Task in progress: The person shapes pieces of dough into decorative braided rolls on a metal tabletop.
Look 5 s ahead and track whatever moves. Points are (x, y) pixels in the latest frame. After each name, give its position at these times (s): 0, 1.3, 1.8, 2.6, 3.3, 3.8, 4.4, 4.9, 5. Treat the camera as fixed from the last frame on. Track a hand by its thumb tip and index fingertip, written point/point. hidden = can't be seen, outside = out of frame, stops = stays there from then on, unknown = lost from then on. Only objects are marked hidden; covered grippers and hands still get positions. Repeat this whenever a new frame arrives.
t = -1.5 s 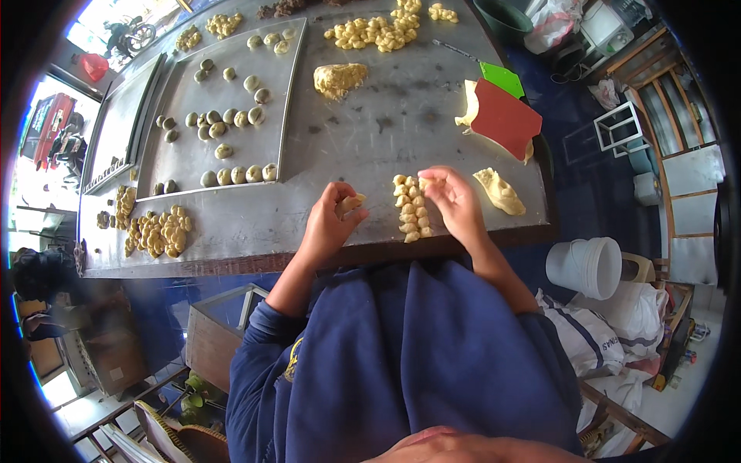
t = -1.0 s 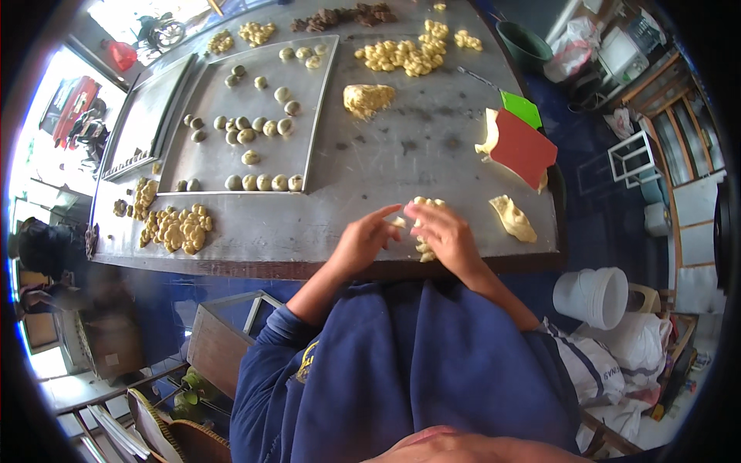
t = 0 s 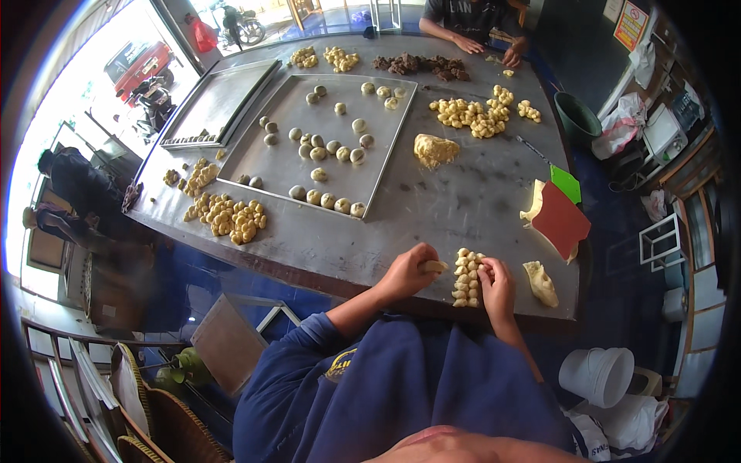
short strip of pale dough: (433, 267) (452, 271) (434, 261) (448, 273) (438, 268) (454, 285) hidden hidden hidden
left hand: (436, 270)/(435, 258) (445, 280)/(450, 261) (434, 265)/(436, 255) (451, 280)/(455, 267) (438, 275)/(440, 261) (449, 283)/(456, 275) (437, 280)/(443, 268) (469, 250)/(467, 230) (466, 232)/(464, 217)
right hand: (481, 271)/(483, 263) (467, 282)/(469, 268) (475, 285)/(475, 276) (455, 284)/(456, 276) (487, 293)/(488, 288) (461, 289)/(460, 282) (480, 305)/(482, 297) (487, 263)/(491, 259) (493, 257)/(496, 255)

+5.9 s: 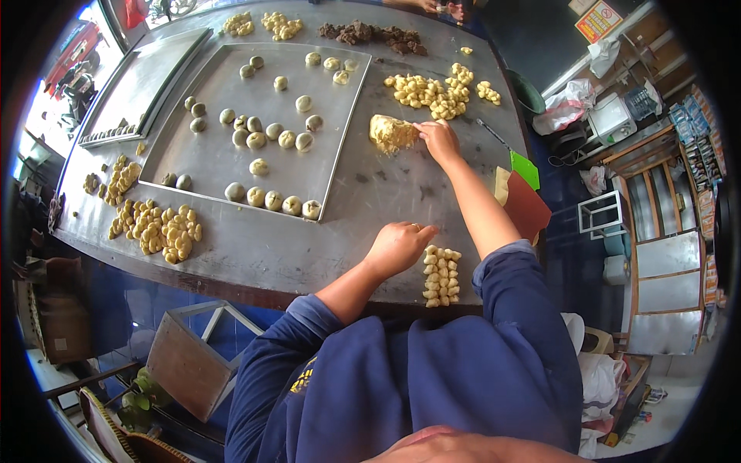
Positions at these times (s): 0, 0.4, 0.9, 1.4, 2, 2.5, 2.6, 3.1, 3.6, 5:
small pale dough piece: hidden hidden hidden hidden hidden hidden (418, 228) (416, 219) (414, 210) (414, 210)
pinch of yellow filling: (415, 126) (423, 146) hidden hidden hidden hidden hidden hidden hidden hidden
left hand: (424, 238)/(431, 231) (422, 236)/(429, 230) (420, 229)/(425, 226) (422, 248)/(431, 241) (422, 245)/(427, 239) (422, 234)/(427, 227) (422, 233)/(427, 226) (415, 230)/(420, 223) (427, 261)/(425, 252) (420, 236)/(428, 231)
right hand: (420, 134)/(414, 125) (426, 151)/(426, 148) (437, 247)/(442, 242) (433, 257)/(435, 254) (437, 267)/(437, 263) (440, 277)/(439, 273) (439, 283)/(437, 280) (432, 294)/(435, 292) (444, 260)/(446, 255) (443, 256)/(445, 252)

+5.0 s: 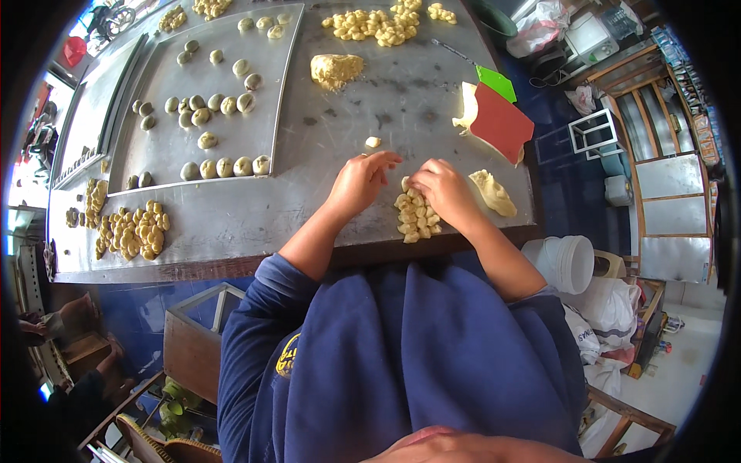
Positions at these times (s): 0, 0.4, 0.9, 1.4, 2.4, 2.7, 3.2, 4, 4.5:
small pale dough piece: hidden hidden hidden hidden (377, 143) (362, 140) (355, 139) stops
left hand: (385, 168)/(394, 161) (384, 165)/(386, 157) (399, 209)/(400, 197) (397, 184)/(401, 175) (382, 162)/(381, 151) (387, 166)/(392, 153) (402, 219)/(398, 209) (396, 206)/(396, 195) (385, 201)/(387, 194)
right hand: (417, 185)/(418, 180) (424, 193)/(421, 188) (428, 212)/(425, 208) (425, 228)/(432, 224) (363, 72)/(360, 67) (374, 85)/(376, 85) (447, 218)/(448, 214) (438, 211)/(437, 205) (430, 199)/(428, 194)

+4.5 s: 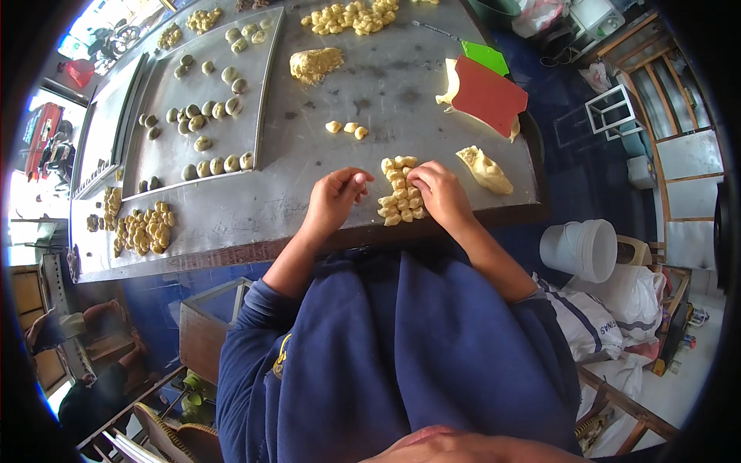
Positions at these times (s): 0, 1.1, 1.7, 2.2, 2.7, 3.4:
left hand: (366, 185)/(369, 178) (389, 212)/(385, 201) (360, 177)/(367, 174) (352, 159)/(355, 150) (348, 153)/(348, 128) (372, 173)/(372, 168)
right hand: (416, 180)/(414, 176) (408, 161)/(413, 156) (416, 155)/(413, 155) (431, 145)/(425, 125) (420, 140)/(416, 127) (406, 156)/(403, 149)

